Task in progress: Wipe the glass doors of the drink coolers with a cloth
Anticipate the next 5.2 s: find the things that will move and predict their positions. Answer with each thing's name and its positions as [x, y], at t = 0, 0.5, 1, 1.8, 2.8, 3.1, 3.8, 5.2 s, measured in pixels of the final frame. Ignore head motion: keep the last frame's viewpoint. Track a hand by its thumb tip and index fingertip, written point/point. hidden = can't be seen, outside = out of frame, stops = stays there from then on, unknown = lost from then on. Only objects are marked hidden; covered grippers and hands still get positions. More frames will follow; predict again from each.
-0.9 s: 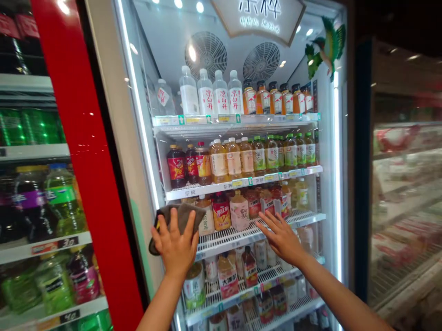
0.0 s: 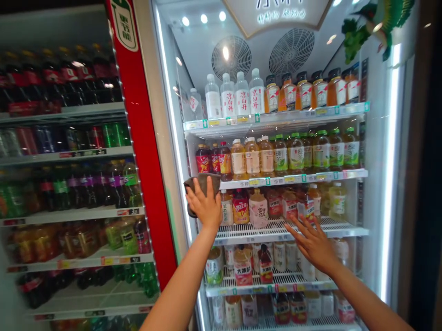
dark gray cleaning cloth: [202, 190] [220, 189] [265, 211] [289, 188] [386, 193] [381, 176] [328, 189] [212, 211]
left hand: [217, 194]/[207, 179] [232, 199]/[231, 182] [272, 223]/[290, 219] [296, 202]/[305, 187] [407, 207]/[428, 202] [396, 187]/[419, 178] [332, 199]/[353, 187] [227, 216]/[213, 205]
right hand: [301, 238]/[286, 226] [316, 235]/[298, 216] [346, 229]/[330, 210] [379, 223]/[369, 206] outside outside [373, 223]/[375, 202] [313, 238]/[302, 218]

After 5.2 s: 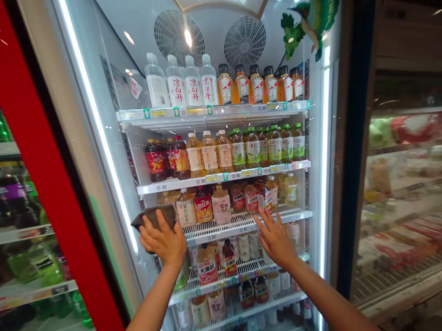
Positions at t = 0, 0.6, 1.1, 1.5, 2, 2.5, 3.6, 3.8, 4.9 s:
dark gray cleaning cloth: [156, 221] [271, 218] [249, 202] [208, 158] [194, 197] [144, 223] [145, 262] [145, 223] [207, 191]
left hand: [177, 223]/[157, 213] [279, 227]/[292, 218] [256, 211]/[268, 203] [216, 172]/[223, 152] [198, 208]/[212, 196] [155, 234]/[161, 215] [150, 269]/[167, 260] [161, 234]/[158, 215] [219, 203]/[221, 183]
right hand: [264, 232]/[253, 215] [298, 217]/[297, 199] [292, 211]/[293, 195] [268, 205]/[267, 188] [238, 210]/[233, 192] [218, 224]/[208, 207] [201, 231]/[190, 215] [203, 231]/[192, 214] [265, 219]/[251, 207]

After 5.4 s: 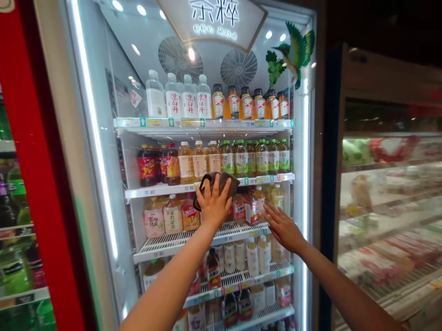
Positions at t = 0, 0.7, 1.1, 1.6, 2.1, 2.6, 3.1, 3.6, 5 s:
dark gray cleaning cloth: [216, 188] [259, 218] [279, 192] [301, 199] [305, 218] [291, 223] [267, 231] [242, 241] [140, 254]
left hand: [229, 199]/[229, 180] [264, 228]/[278, 223] [285, 201]/[298, 193] [306, 206]/[319, 201] [314, 229]/[324, 224] [297, 231]/[310, 228] [272, 239]/[284, 235] [245, 247]/[259, 239] [147, 267]/[150, 244]
right hand: [272, 224]/[261, 211] [301, 224]/[290, 209] [316, 223]/[310, 206] [328, 227]/[326, 207] [336, 232]/[341, 214] [332, 239]/[331, 220] [304, 239]/[302, 221] [284, 238]/[280, 221] [211, 262]/[205, 242]

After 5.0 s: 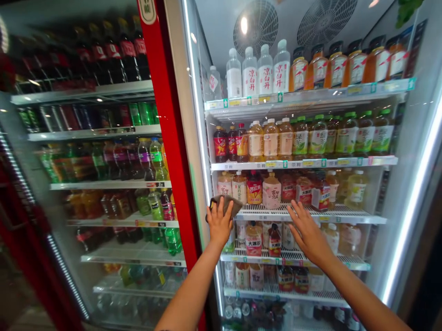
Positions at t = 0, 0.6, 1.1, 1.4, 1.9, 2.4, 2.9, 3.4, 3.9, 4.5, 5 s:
dark gray cleaning cloth: [225, 207] [205, 212] [187, 209] [170, 188] [175, 212] [168, 213] [155, 213] [146, 217] [135, 211] [116, 211] [100, 226]
left hand: [230, 217]/[232, 201] [208, 222]/[214, 208] [191, 218]/[194, 203] [176, 199]/[170, 182] [175, 222]/[175, 206] [170, 224]/[174, 211] [159, 223]/[159, 209] [150, 226]/[151, 213] [140, 224]/[139, 208] [128, 222]/[120, 206] [106, 236]/[102, 222]
right hand: [291, 224]/[289, 205] [252, 230]/[247, 212] [230, 237]/[224, 220] [223, 223]/[217, 206] [202, 226]/[189, 212] [179, 231]/[165, 216] [170, 232]/[154, 216] [174, 229]/[167, 216] [172, 230]/[168, 215] [155, 231]/[141, 218] [116, 240]/[97, 227]

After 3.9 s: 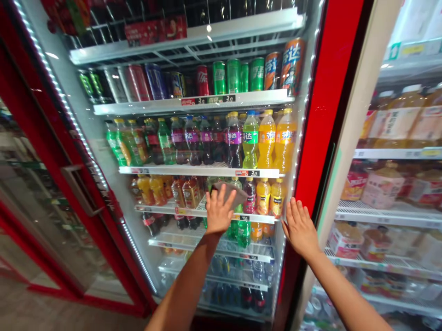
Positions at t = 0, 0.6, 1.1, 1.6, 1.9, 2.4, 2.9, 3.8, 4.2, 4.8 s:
dark gray cleaning cloth: [227, 196] [204, 194] [184, 209] [162, 199] [158, 204] [117, 192] [112, 222] [149, 216] [140, 200] [163, 205]
left hand: [232, 210]/[235, 192] [215, 207]/[211, 189] [189, 220]/[189, 206] [167, 212]/[166, 196] [162, 213]/[167, 201] [126, 201]/[118, 185] [122, 226]/[112, 216] [153, 228]/[154, 214] [153, 206]/[143, 192] [169, 215]/[171, 201]
right hand: [280, 220]/[287, 204] [266, 221]/[261, 206] [222, 229]/[207, 214] [192, 223]/[171, 208] [177, 211]/[152, 198] [181, 208]/[163, 196] [182, 210]/[166, 196] [184, 207]/[169, 194] [185, 207]/[173, 191] [182, 207]/[173, 191]

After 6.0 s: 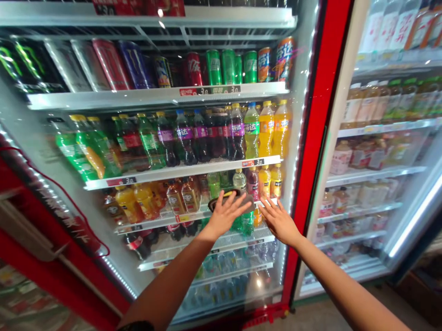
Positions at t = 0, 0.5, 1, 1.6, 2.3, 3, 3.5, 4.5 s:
dark gray cleaning cloth: [231, 202] [259, 190] [288, 195] [286, 192] [296, 192] [300, 206] [291, 204] [289, 203]
left hand: [231, 213]/[249, 205] [260, 199]/[279, 189] [271, 216]/[286, 200] [250, 210]/[260, 200] stops
right hand: [270, 220]/[257, 206] [293, 218]/[287, 197] [280, 212]/[282, 196] [282, 202]/[280, 189] [297, 206]/[291, 192] [297, 218]/[299, 201] [286, 215]/[279, 203] [284, 216]/[279, 205]

